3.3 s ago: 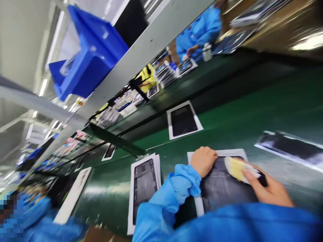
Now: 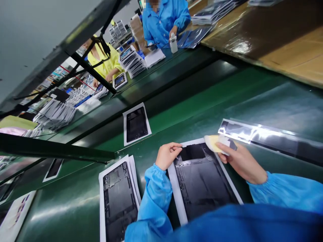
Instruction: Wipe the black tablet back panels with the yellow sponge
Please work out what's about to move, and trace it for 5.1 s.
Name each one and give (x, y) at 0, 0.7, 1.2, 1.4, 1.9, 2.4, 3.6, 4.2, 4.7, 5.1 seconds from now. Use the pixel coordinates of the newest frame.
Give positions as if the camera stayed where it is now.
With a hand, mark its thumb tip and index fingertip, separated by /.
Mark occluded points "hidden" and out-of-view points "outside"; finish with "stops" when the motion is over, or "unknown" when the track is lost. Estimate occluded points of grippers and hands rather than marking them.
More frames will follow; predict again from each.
yellow sponge with white cloth: (218, 144) (209, 152) stops
right hand: (215, 142)/(215, 147) (207, 152)/(202, 145) (207, 151)/(203, 145) (207, 152)/(202, 146) stops

